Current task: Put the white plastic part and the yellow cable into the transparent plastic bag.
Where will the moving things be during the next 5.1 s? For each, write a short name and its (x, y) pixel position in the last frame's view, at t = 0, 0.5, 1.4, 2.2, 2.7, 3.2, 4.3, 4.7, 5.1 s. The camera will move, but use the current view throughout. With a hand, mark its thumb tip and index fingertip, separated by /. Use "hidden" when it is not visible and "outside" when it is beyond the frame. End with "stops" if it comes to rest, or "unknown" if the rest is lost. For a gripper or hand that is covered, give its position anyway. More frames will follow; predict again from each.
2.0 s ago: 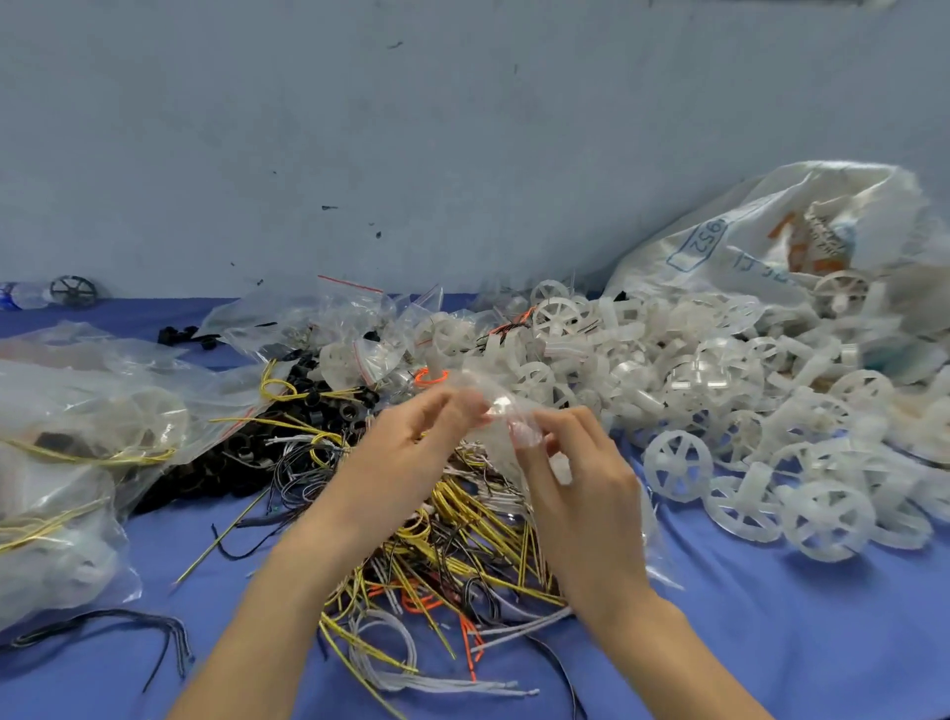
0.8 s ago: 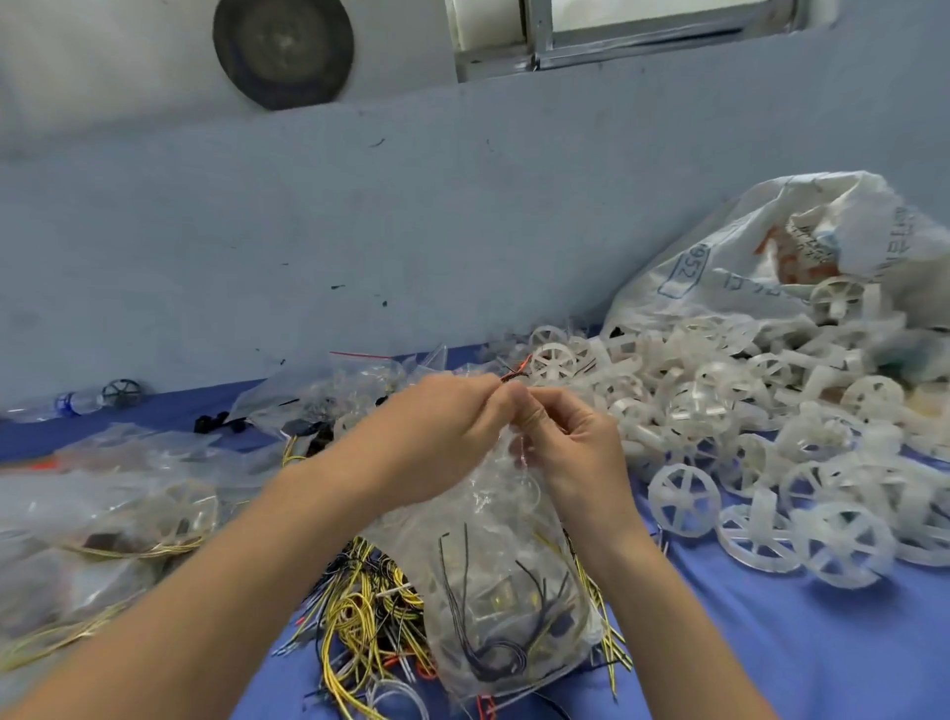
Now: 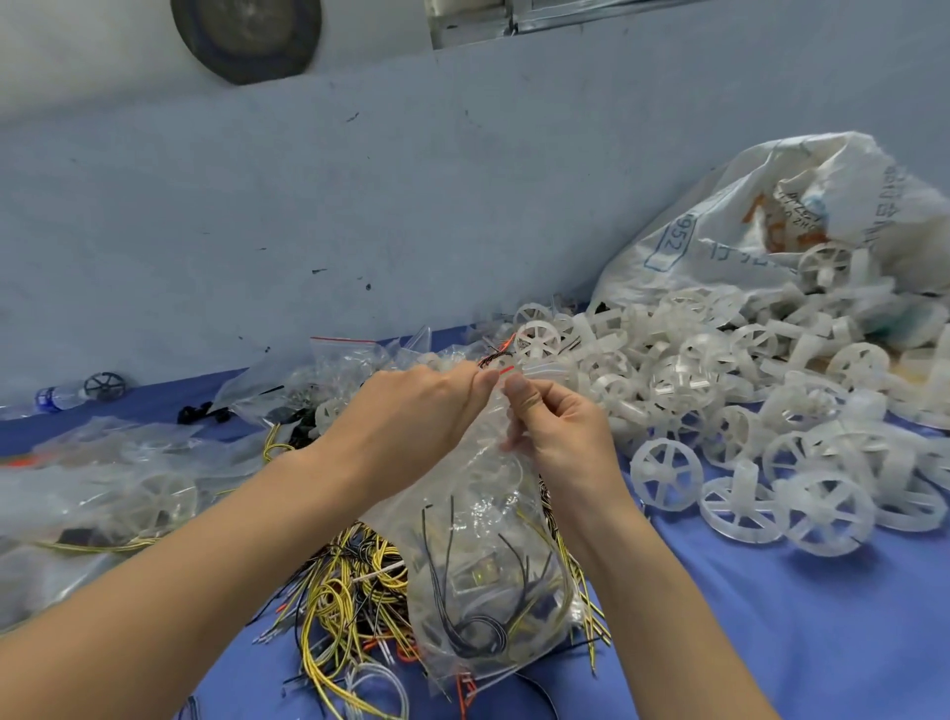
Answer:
clear zip bag filled with parts: (478, 542) (473, 540) outside outside outside stops
clear zip bag with red seal: hidden hidden (202, 479) (202, 479) (202, 479) (224, 492) (235, 473) (229, 447) (229, 319)
left hand: (492, 372)/(465, 397) (395, 415)/(364, 451) (90, 394)/(81, 434) unknown
right hand: (507, 370)/(503, 404) (527, 367)/(522, 401) (337, 279)/(337, 319) (5, 507)/(11, 510) (233, 414)/(228, 404) (343, 463)/(336, 456) (322, 434)/(316, 444) (276, 412)/(274, 422) (236, 234)/(220, 206)

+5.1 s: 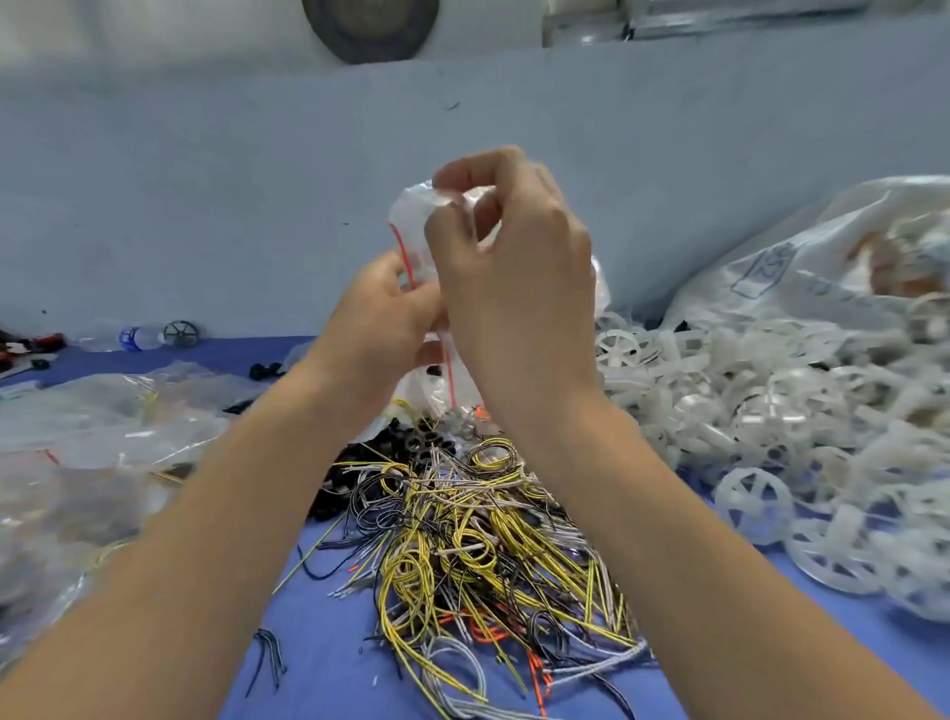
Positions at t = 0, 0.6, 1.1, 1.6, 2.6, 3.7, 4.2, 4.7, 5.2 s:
clear zip bag with red seal: (453, 282) (694, 490) (689, 484) (741, 545) (733, 563) (732, 550) stops
coiled yellow cable: hidden hidden hidden hidden (515, 533) (539, 491) (598, 457) (625, 453) (614, 476)
left hand: (446, 291)/(462, 278) (563, 479)/(557, 469) (571, 509)/(572, 487) (538, 517)/(549, 504) (522, 534)/(530, 519) (567, 467)/(565, 466) (571, 459)/(600, 476) (611, 490)/(630, 530) (572, 511)/(574, 541)
right hand: (442, 203)/(433, 174) (572, 466)/(569, 451) (607, 463)/(583, 437) (617, 499)/(592, 474) (627, 510)/(611, 490) (567, 467)/(554, 431) (610, 438)/(591, 458) (621, 449)/(614, 447) (633, 452)/(605, 471)

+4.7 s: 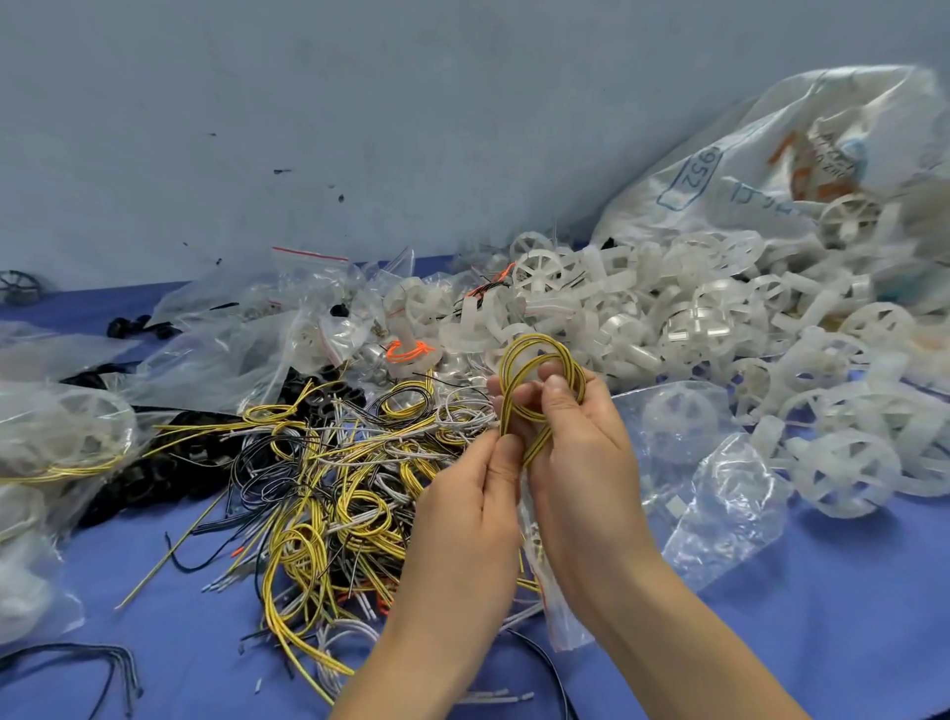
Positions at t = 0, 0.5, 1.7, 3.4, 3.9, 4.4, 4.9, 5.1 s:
clear zip bag with red seal: (665, 497) (665, 497) (639, 498) (595, 527) (593, 518) (604, 511) (643, 505) (643, 507)
coiled yellow cable: (537, 386) (526, 415) (500, 544) hidden (669, 587) (690, 572) (719, 564) (720, 564)
left hand: (520, 432)/(544, 475) (476, 462)/(484, 493) (518, 491)/(499, 541) unknown
right hand: (534, 381)/(524, 380) (547, 383)/(515, 409) (515, 462)/(522, 473) (522, 436)/(513, 448) (565, 401)/(560, 416) (584, 413)/(574, 429) (614, 397)/(606, 413) (618, 395)/(611, 412)

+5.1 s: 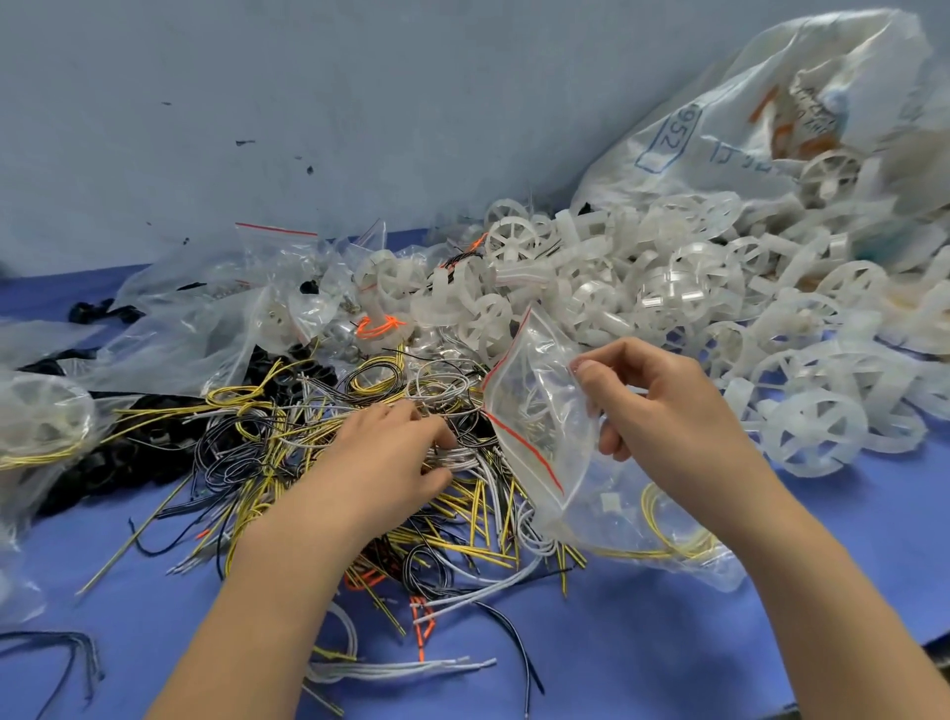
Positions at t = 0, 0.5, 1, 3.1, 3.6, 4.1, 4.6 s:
clear zip bag with red seal: (594, 472) (590, 477) (577, 478) (575, 470) (583, 478) (542, 474) (536, 456)
coiled yellow cable: (678, 527) (668, 529) (664, 534) (645, 499) hidden hidden hidden
coiled white cable: (441, 386) (407, 372) (328, 376) hidden hidden hidden hidden
left hand: (458, 461)/(459, 436) (389, 356)/(401, 353) (301, 355)/(309, 360) unknown
right hand: (580, 361)/(572, 378) (568, 358)/(559, 374) (555, 365)/(547, 385) (395, 468)/(395, 478) (425, 446)/(426, 464) (481, 378)/(483, 396) (524, 350)/(518, 370)

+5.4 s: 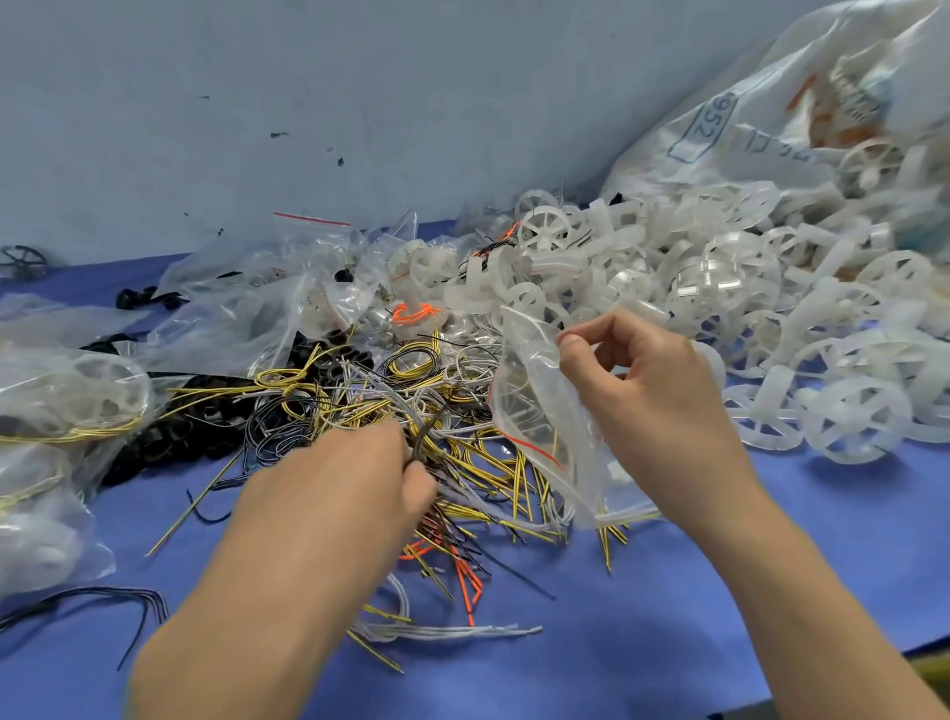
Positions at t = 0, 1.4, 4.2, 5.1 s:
clear zip bag with red seal: (582, 438) (621, 442) (593, 483) (554, 489)
coiled yellow cable: hidden hidden (666, 554) (623, 562)
coiled black cable: (430, 482) (464, 450) hidden hidden
left hand: (423, 456)/(391, 474) (496, 431)/(522, 442) (515, 470)/(532, 483) (214, 450)/(203, 414)
right hand: (567, 338)/(562, 361) (475, 409)/(479, 412) (494, 376)/(468, 366) (511, 398)/(506, 400)

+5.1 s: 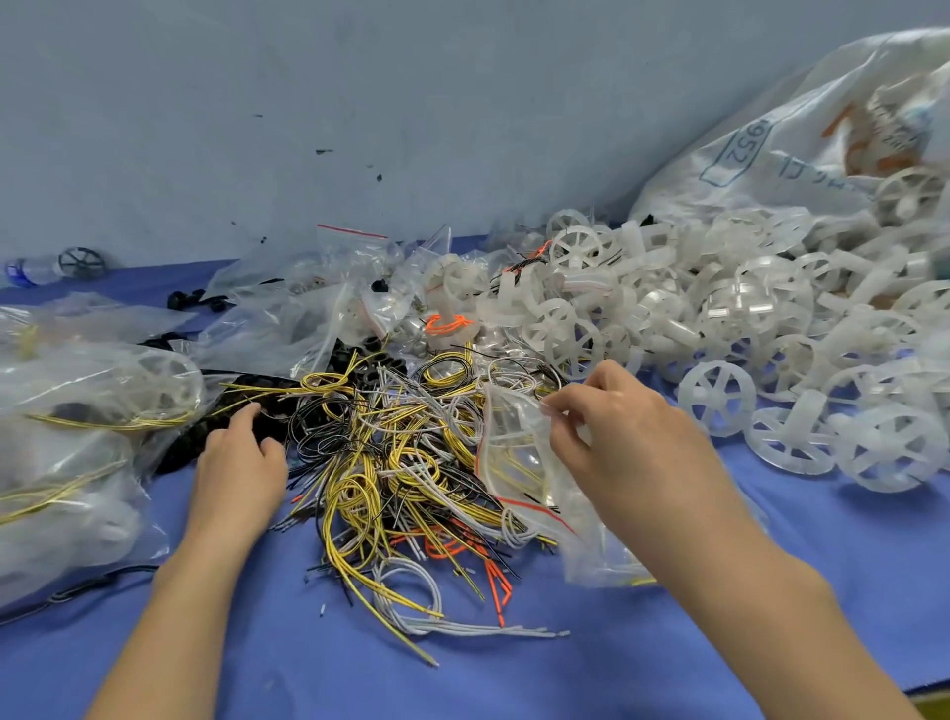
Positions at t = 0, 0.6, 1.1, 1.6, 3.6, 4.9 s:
clear zip bag with red seal: (586, 497) (589, 496) (625, 496) (636, 491) (629, 509) (643, 472)
coiled yellow cable: (653, 572) (659, 574) (685, 549) (712, 522) (668, 503) (717, 512)
coiled white cable: hidden hidden hidden (705, 503) (665, 481) (711, 491)
small black plastic part: (260, 423) (258, 423) (512, 445) hidden hidden hidden
white plastic spoked wheel: (717, 398) (717, 398) (717, 398) (717, 398) (765, 384) hidden
left hand: (260, 445)/(251, 411) (260, 451)/(250, 415) (515, 432)/(525, 413) (531, 458)/(555, 423) (716, 393)/(678, 392) (525, 454)/(538, 469)
right hand: (548, 408)/(542, 410) (547, 410)/(530, 410) (536, 396)/(517, 399) (491, 392)/(487, 392) (557, 469)/(556, 466) (485, 393)/(492, 406)

